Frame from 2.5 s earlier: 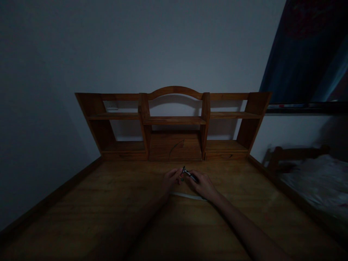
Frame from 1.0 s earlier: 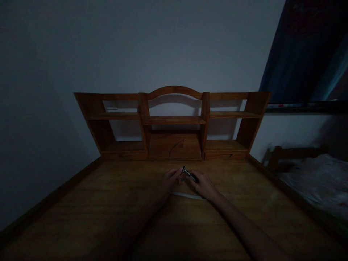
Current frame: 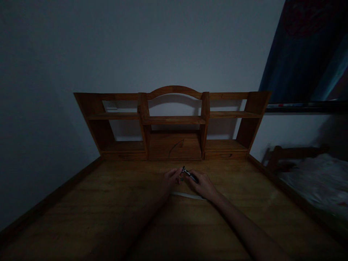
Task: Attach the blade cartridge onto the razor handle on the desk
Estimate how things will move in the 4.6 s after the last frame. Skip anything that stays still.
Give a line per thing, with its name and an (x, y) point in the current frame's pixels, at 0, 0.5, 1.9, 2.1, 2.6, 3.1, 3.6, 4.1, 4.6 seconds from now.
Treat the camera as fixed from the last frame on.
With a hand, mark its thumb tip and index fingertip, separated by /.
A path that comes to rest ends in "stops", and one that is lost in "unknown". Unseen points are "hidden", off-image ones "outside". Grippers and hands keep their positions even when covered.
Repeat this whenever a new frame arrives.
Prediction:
razor blade cartridge: (183, 168) (183, 168) (183, 169) (183, 170) (184, 169) (185, 170) (183, 170) (179, 179) (179, 179)
left hand: (181, 169)/(183, 174) (181, 169)/(183, 174) (181, 170)/(184, 175) (181, 170)/(183, 176) (182, 170)/(184, 176) (183, 170)/(184, 175) (180, 168)/(183, 174) (173, 167)/(177, 172) (174, 170)/(176, 171)

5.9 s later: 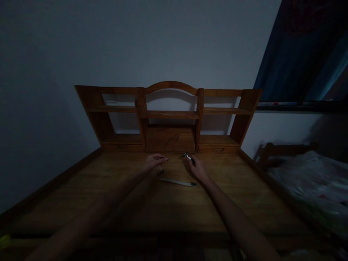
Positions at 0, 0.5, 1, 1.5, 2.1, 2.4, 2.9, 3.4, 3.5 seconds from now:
razor blade cartridge: (165, 159) (154, 161) hidden hidden hidden hidden hidden hidden hidden
left hand: (168, 159)/(166, 160) (158, 165)/(158, 162) (161, 170)/(161, 169) (155, 171)/(158, 171) (156, 171)/(159, 169) (157, 170)/(159, 168) (160, 165)/(158, 167) (157, 169)/(158, 165) (157, 169)/(158, 167)

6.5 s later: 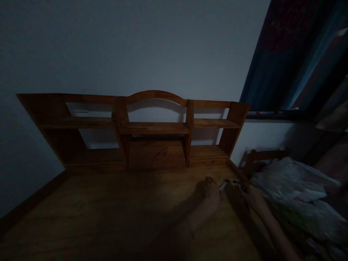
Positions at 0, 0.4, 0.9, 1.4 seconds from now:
black and silver razor handle: (241, 186) (242, 188) (233, 185) (226, 185)
white toothbrush: (221, 187) (215, 183) (209, 184) hidden
left hand: (224, 195)/(223, 186) (218, 191)/(218, 189) (213, 185)/(211, 183) unknown
right hand: (237, 187)/(239, 191) (239, 189)/(241, 192) (230, 185)/(227, 183) (224, 184)/(221, 186)

